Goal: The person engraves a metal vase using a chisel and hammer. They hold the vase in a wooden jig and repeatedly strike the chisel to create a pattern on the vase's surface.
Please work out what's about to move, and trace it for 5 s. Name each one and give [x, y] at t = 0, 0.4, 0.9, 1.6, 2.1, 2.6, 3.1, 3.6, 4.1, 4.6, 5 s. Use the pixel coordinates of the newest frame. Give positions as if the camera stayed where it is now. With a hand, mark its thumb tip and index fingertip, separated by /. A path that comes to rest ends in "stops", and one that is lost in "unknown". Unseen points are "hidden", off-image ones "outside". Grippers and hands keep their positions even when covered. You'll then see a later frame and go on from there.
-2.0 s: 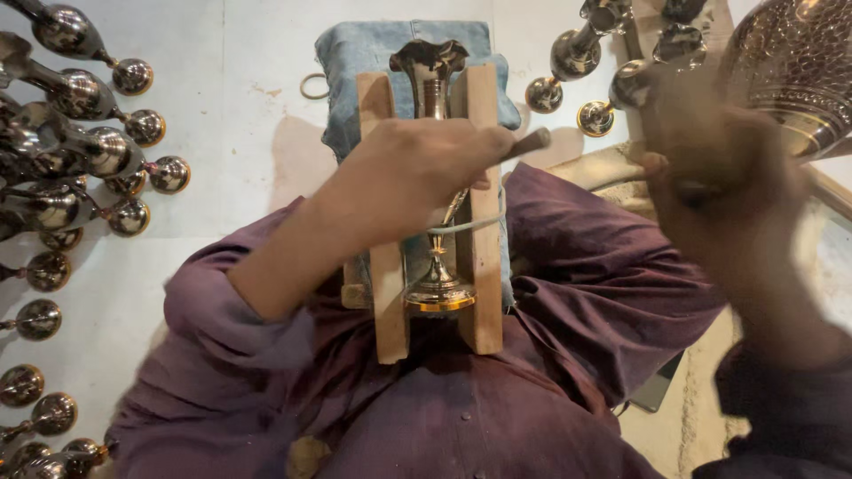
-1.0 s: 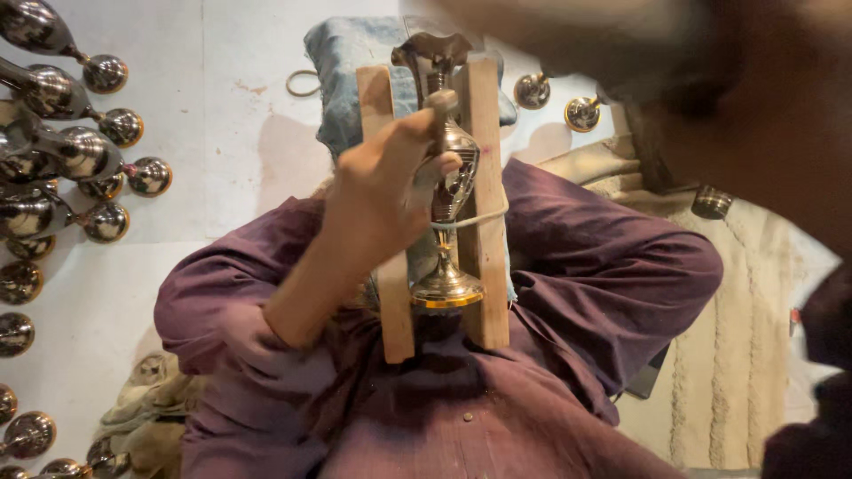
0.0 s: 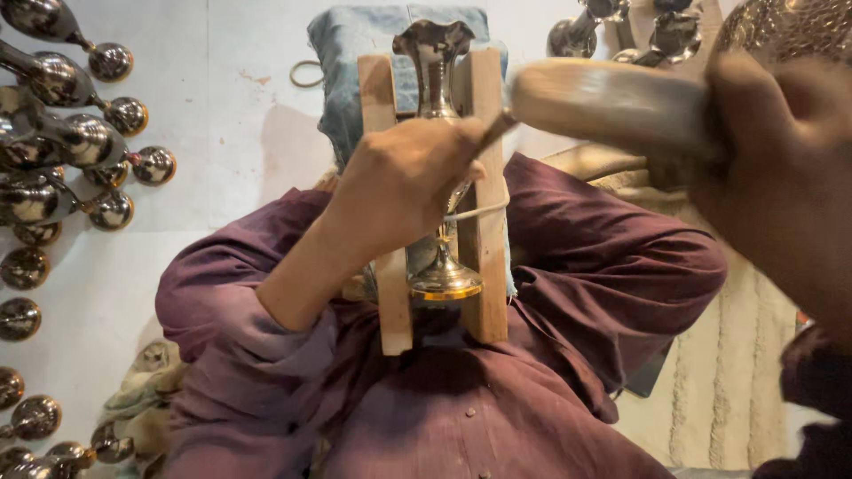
metal engraving chisel: [490, 136] [515, 162] [410, 137] hidden hidden hidden [518, 186] [532, 201] [403, 190] hidden hidden
wooden stick mallet: [646, 113] [647, 190] [696, 161] [388, 148] [322, 270] [500, 180] [665, 181] [684, 225] [580, 151] [427, 223] [440, 218]
left hand: [478, 168]/[479, 133] [482, 180]/[510, 153] [442, 160]/[427, 138] [411, 187]/[398, 180] [423, 212]/[400, 168] [432, 217]/[431, 205] [489, 198]/[509, 179] [492, 200]/[529, 192] [424, 194]/[410, 191] [409, 218]/[413, 217] [420, 239]/[421, 230]
right hand: [665, 152]/[724, 101] [653, 200]/[689, 179] [627, 195]/[679, 168] [533, 121]/[511, 83] [514, 168]/[477, 132] [601, 173]/[572, 126] [691, 186]/[702, 171] [603, 228]/[631, 226] [645, 166]/[660, 143] [518, 189]/[542, 131] [587, 232]/[593, 174]

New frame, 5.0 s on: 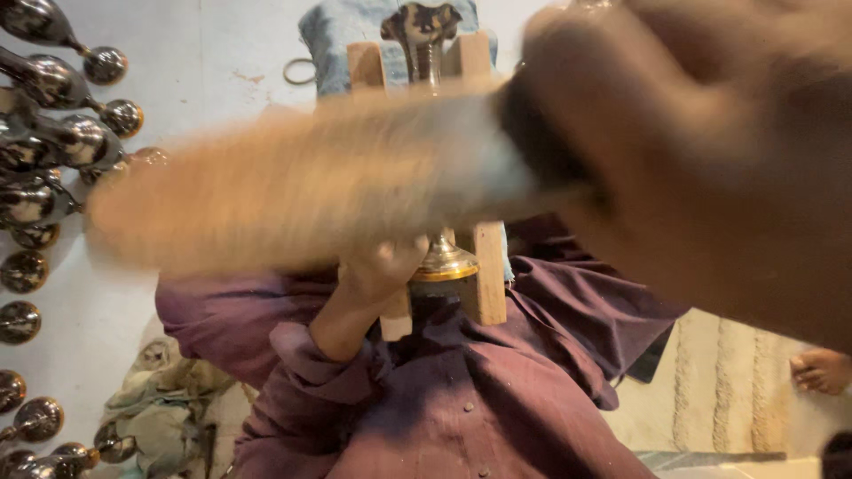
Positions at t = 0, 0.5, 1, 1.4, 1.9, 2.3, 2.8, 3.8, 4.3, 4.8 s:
metal engraving chisel: hidden hidden hidden [378, 32] [500, 46] [495, 46] [423, 31] [416, 58] [412, 71] [367, 99]
wooden stick mallet: [426, 160] [524, 160] [640, 130] [748, 156] [648, 97] [725, 37] outside outside outside outside
left hand: [416, 208]/[417, 198] [433, 208]/[425, 183] [480, 173]/[477, 152] [439, 62]/[418, 44] [486, 91]/[485, 49] [479, 83]/[480, 50] [441, 73]/[423, 43] [441, 90]/[416, 89] [450, 85]/[422, 86] [412, 90]/[388, 86]
right hand: [577, 166]/[579, 99] [643, 175]/[638, 75] [706, 137]/[738, 85] [649, 190]/[681, 163] [597, 175]/[637, 118] [672, 82]/outside outside outside outside outside

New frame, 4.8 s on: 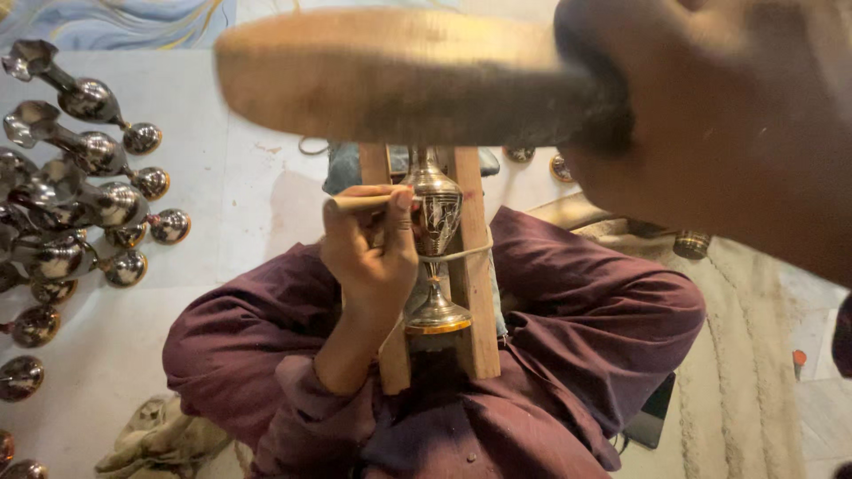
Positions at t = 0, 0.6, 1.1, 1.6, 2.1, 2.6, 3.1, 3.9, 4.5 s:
metal engraving chisel: [373, 202] [375, 200] [388, 180] [453, 151] [477, 174] [428, 158] [373, 181] [389, 174] [474, 173]
wooden stick mallet: [479, 80] [578, 35] [468, 88] [615, 164] [644, 172] [561, 109] [362, 108] [486, 118] [601, 185]
left hand: [408, 195]/[390, 193] [400, 196]/[385, 203] [416, 188]/[394, 190] [453, 183]/[456, 147] [440, 191]/[462, 178] [437, 178]/[430, 153] [402, 185]/[384, 186] [418, 180]/[399, 176] [456, 200]/[467, 172]
right hand: [562, 130]/[566, 60] [448, 103]/[437, 51] [503, 127]/[510, 41] [603, 221]/[640, 187] [607, 183]/[653, 163] [590, 134]/[598, 88] [412, 77]/[386, 34] [510, 212]/[523, 86] [602, 206]/[633, 159]

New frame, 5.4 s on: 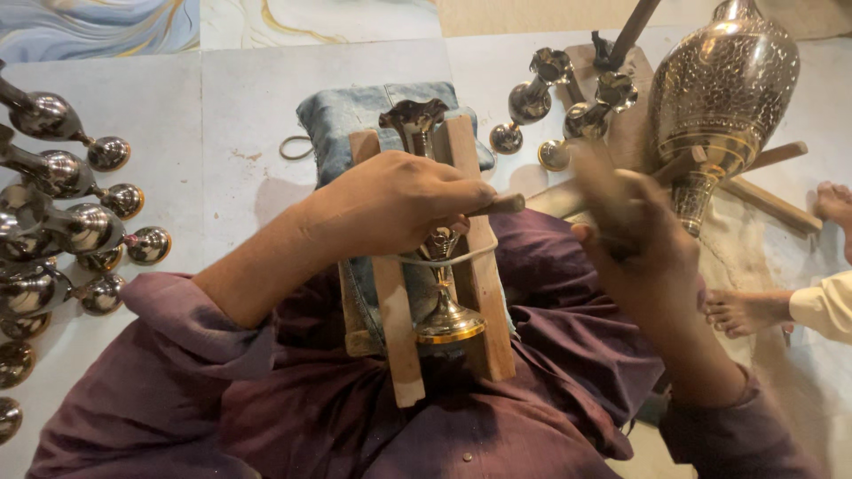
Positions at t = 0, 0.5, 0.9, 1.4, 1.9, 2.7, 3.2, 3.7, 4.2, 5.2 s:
metal engraving chisel: [487, 206] [453, 183] [386, 190] [354, 240] [448, 173] [488, 236] [425, 227] [365, 219] [349, 222] [480, 237]
wooden stick mallet: [610, 202] [559, 148] [449, 94] [505, 68] [571, 116] [627, 253] [542, 177] [313, 161] [313, 174] [646, 232]
left hand: [453, 218]/[496, 197] [445, 203]/[460, 173] [414, 200]/[391, 196] [389, 217]/[367, 213] [452, 199]/[449, 159] [444, 227]/[492, 221] [436, 224]/[439, 201] [400, 225]/[385, 227] [396, 221]/[377, 212] [438, 229]/[474, 223]
right hand: [587, 227]/[627, 196] [603, 172]/[605, 107] [511, 125]/[469, 52] [361, 141]/[284, 90] [579, 163]/[586, 73] [594, 226]/[632, 206] [577, 190]/[583, 134] [442, 137]/[352, 84] [413, 153]/[333, 96] [608, 232]/[654, 177]

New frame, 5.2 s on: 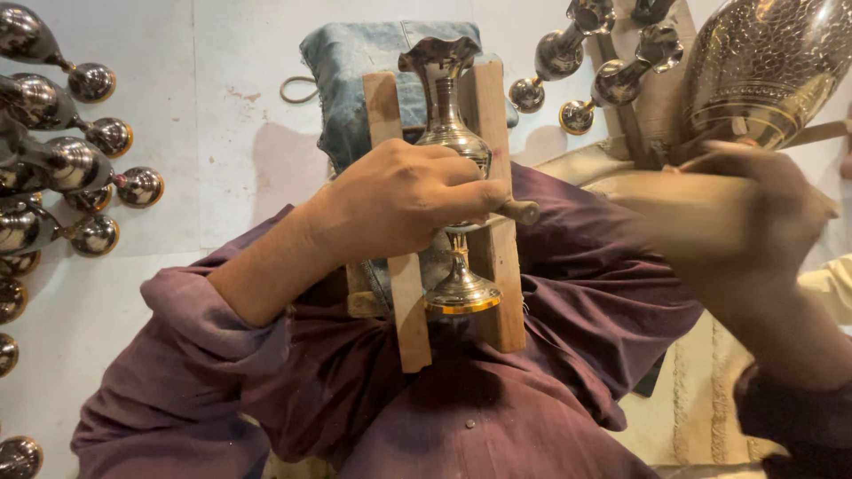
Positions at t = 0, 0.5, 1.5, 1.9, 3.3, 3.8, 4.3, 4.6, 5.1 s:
metal engraving chisel: [509, 209] [416, 184] [426, 175] [492, 198] [409, 104] [472, 122] [375, 107] [365, 109] [358, 142]
wooden stick mallet: [692, 216] [543, 110] [600, 34] [728, 191] outside [678, 31] outside outside [285, 18]
left hand: [462, 198]/[505, 194] [432, 190]/[427, 181] [440, 184]/[438, 168] [468, 202]/[481, 181] [440, 131]/[417, 118] [473, 146]/[470, 114] [406, 130]/[391, 121] [409, 134]/[388, 127] [400, 157]/[379, 155]
right hand: [647, 212]/[712, 155] [616, 124]/[597, 55] [619, 101]/[613, 76] [694, 176]/[725, 126] [608, 10]/outside [669, 89]/[680, 29] [593, 46]/outside [514, 40]/outside [437, 77]/[371, 10]

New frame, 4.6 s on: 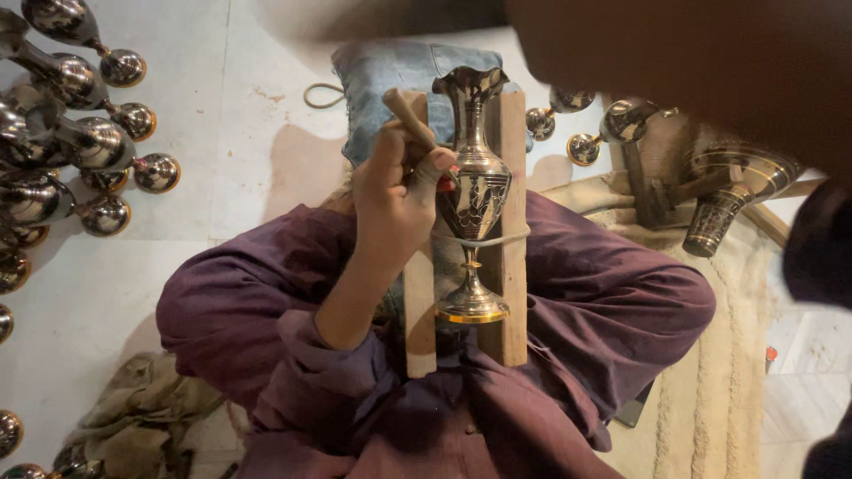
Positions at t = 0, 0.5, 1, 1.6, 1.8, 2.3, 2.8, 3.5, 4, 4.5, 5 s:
metal engraving chisel: [417, 126] [408, 155] [373, 159] [448, 42] [457, 46] [485, 110] [548, 153] [457, 144] [477, 133] [429, 184] [479, 134]
wooden stick mallet: [439, 13] [382, 48] [289, 84] [526, 324] [533, 316] [574, 264] [632, 197] [661, 63] [701, 60] [475, 110] [635, 81]
left hand: [453, 153]/[436, 145] [445, 172]/[425, 169] [403, 158]/[384, 150] [454, 70]/[445, 59] [459, 67]/[449, 62] [501, 151]/[486, 129] [524, 183]/[532, 156] [487, 172]/[464, 158] [490, 167]/[480, 135] [466, 191]/[444, 191] [495, 172]/[477, 147]
right hand: [566, 82]/[556, 22] [502, 108]/[457, 48] [489, 137]/[441, 66] [502, 371]/[493, 334] [513, 364]/[486, 283] [550, 281]/[556, 238] [633, 234]/[660, 158] [657, 109]/[654, 80] [660, 82]/[649, 55] [572, 150]/[554, 61] [629, 139]/[642, 73]

